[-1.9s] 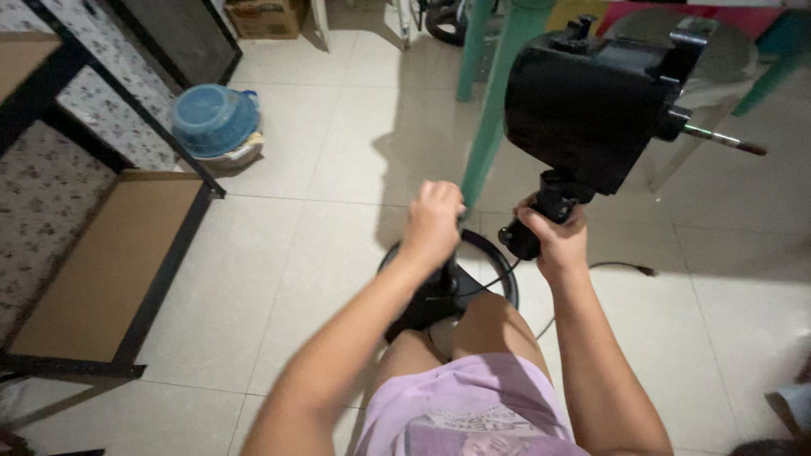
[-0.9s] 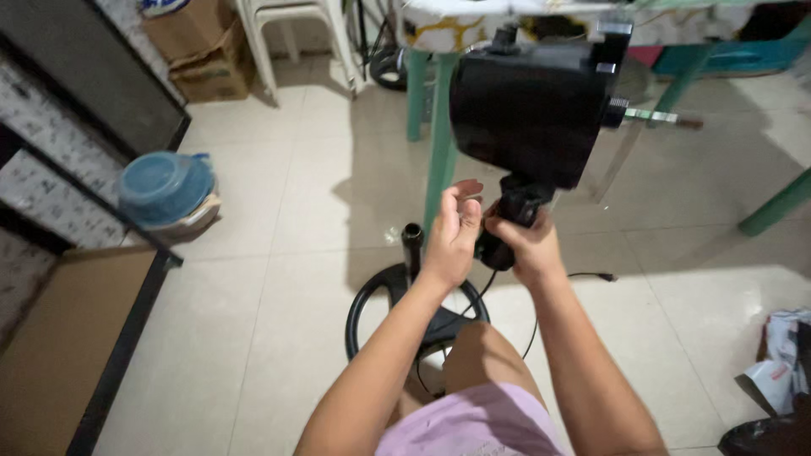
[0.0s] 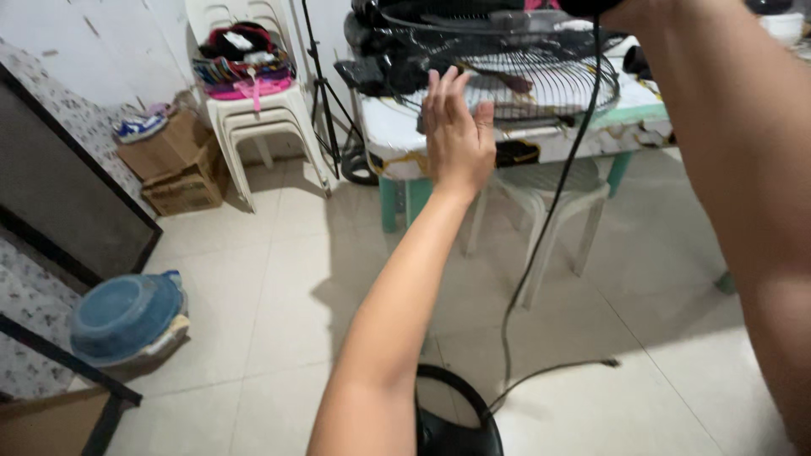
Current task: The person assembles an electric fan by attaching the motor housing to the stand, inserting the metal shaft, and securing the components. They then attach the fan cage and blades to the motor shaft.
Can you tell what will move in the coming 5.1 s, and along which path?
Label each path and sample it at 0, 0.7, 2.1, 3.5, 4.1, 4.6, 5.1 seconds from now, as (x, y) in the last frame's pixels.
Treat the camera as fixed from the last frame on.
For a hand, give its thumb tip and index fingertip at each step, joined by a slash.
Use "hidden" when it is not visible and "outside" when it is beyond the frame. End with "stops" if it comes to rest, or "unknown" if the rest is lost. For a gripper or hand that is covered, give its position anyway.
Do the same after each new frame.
black fan motor housing: (552, 55) outside (478, 19) hidden hidden hidden hidden
chrome inner stand tube: (367, 370) (367, 370) (367, 370) (367, 370) (399, 355) (393, 361) (389, 363)
left hand: (487, 104)/(465, 77) (507, 108)/(507, 65) (490, 172)/(469, 127) (408, 405)/(384, 378) (404, 403)/(386, 373) (404, 399)/(384, 372) (413, 409)/(380, 366)

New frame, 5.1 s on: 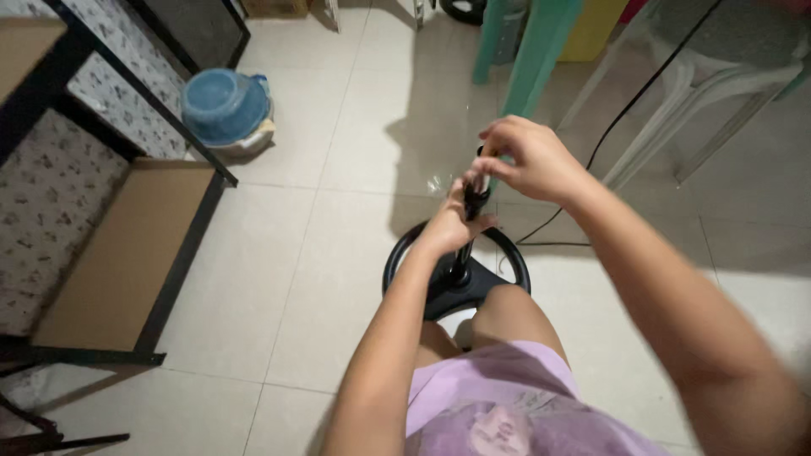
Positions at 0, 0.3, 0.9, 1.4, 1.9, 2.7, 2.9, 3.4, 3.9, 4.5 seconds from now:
chrome inner stand tube: (480, 175) (479, 180) (487, 162) (490, 159) (482, 156) (469, 152) stops
black plastic locking collar: outside outside outside outside outside outside (484, 102) (461, 168) (460, 177) (461, 177)
left hand: (494, 214)/(472, 173) (486, 212)/(475, 183) (489, 201)/(481, 181) (493, 199)/(483, 175) outside (552, 35)/outside (497, 132)/(469, 76) (477, 184)/(449, 145) (474, 190)/(452, 159) (473, 193)/(454, 159)
right hand: (487, 157)/(490, 151) (476, 151)/(478, 144) (488, 145)/(479, 139) (493, 142)/(483, 136) (580, 4)/(572, 14) (541, 18)/outside (481, 123)/(484, 73) (465, 174)/(465, 143) (466, 187)/(467, 154) (461, 186)/(474, 140)

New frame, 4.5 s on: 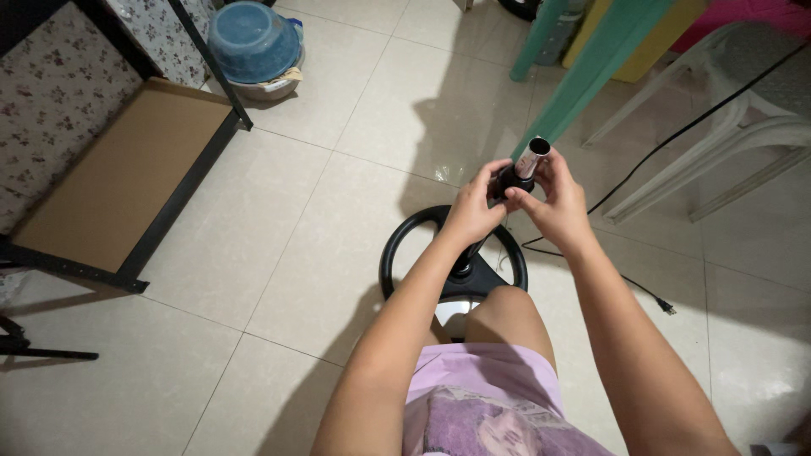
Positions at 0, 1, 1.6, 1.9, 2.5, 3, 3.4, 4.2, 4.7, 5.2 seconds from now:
black plastic locking collar: (514, 182) (511, 185) (516, 185) (514, 188) (506, 178) (515, 187) (515, 191) (521, 192) (516, 202) (506, 188)
left hand: (519, 201)/(506, 160) (510, 203)/(495, 161) (494, 179)/(505, 158) (467, 166)/(474, 156) (460, 129)/(476, 111) (493, 168)/(491, 137) (475, 138)/(486, 120) (493, 164)/(500, 147) (504, 172)/(502, 156) (508, 186)/(476, 166)
right hand: (510, 192)/(535, 146) (496, 191)/(524, 169) (508, 180)/(523, 137) (562, 192)/(574, 168) (574, 205)/(533, 178) (569, 125)/(493, 128) (570, 195)/(545, 173) (555, 168)/(507, 163) (572, 154)/(534, 151) (525, 127)/(469, 162)

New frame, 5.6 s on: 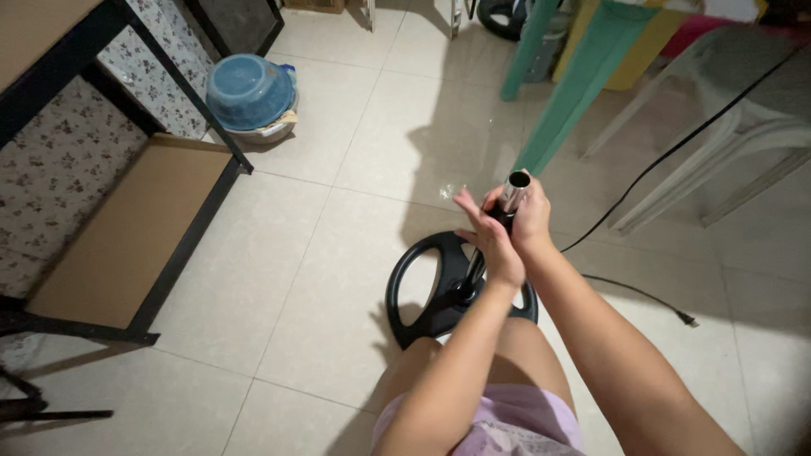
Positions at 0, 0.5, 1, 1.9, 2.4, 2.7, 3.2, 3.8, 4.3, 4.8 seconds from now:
chrome inner stand tube: (514, 190) (514, 190) (514, 190) (497, 214) (510, 220) (530, 210) hidden hidden hidden hidden
black plastic locking collar: (503, 217) (515, 221) (499, 231) (498, 227) (506, 228) (528, 239) stops
left hand: (485, 221)/(457, 196) (502, 223)/(473, 188) (450, 178)/(500, 165) (517, 221)/(499, 211) (525, 227)/(513, 219) (534, 221)/(511, 185) outside outside outside outside
right hand: (529, 175)/(498, 201) (543, 160)/(508, 187) (475, 235)/(481, 222) (503, 139)/(486, 168) (482, 147)/(498, 193) (504, 131)/(492, 163) outside outside outside outside

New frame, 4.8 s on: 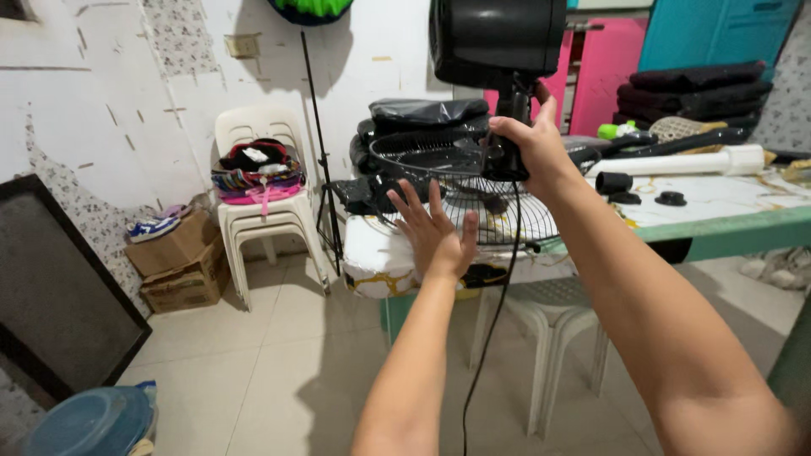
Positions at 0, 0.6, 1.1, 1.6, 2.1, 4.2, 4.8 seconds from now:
black fan motor housing: (498, 41) (494, 137) (416, 367) (349, 379) (331, 384) (418, 445) (423, 340)
left hand: (475, 211)/(429, 178) (424, 280)/(423, 251) outside outside outside outside (406, 435)/(376, 426)
right hand: (495, 121)/(532, 79) (476, 259)/(541, 197) outside/(460, 399) outside/(406, 398) outside/(399, 406) unknown

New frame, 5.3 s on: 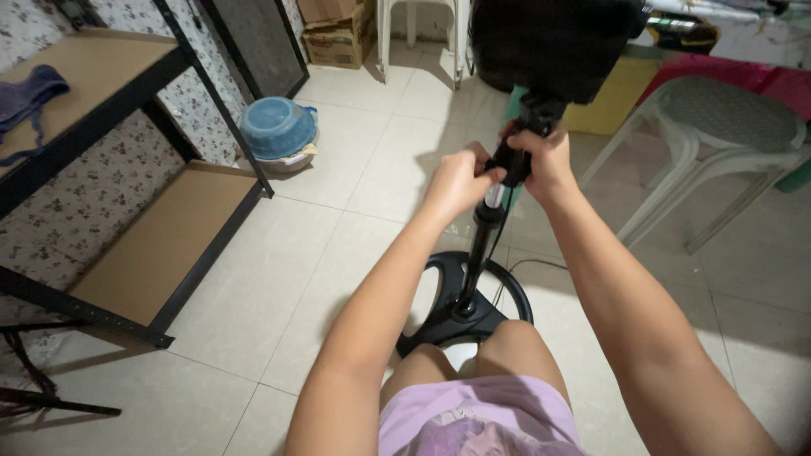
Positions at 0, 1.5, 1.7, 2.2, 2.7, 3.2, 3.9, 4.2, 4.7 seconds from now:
black fan motor housing: (551, 44) (493, 85) (492, 88) (488, 90) (480, 91) (484, 95) (500, 78) (498, 74) (503, 67)
left hand: (503, 173)/(484, 165) (486, 189)/(478, 203) (490, 204)/(481, 194) (483, 205)/(475, 193) (482, 202)/(470, 193) (480, 200)/(477, 186) (466, 180)/(483, 211) (485, 189)/(475, 189) (489, 188)/(492, 172)
right hand: (514, 139)/(520, 119) (493, 178)/(505, 145) (495, 176)/(511, 142) (491, 179)/(506, 146) (487, 178)/(504, 143) (487, 172)/(508, 133) (490, 176)/(512, 143) (492, 171)/(515, 146) (516, 156)/(573, 117)

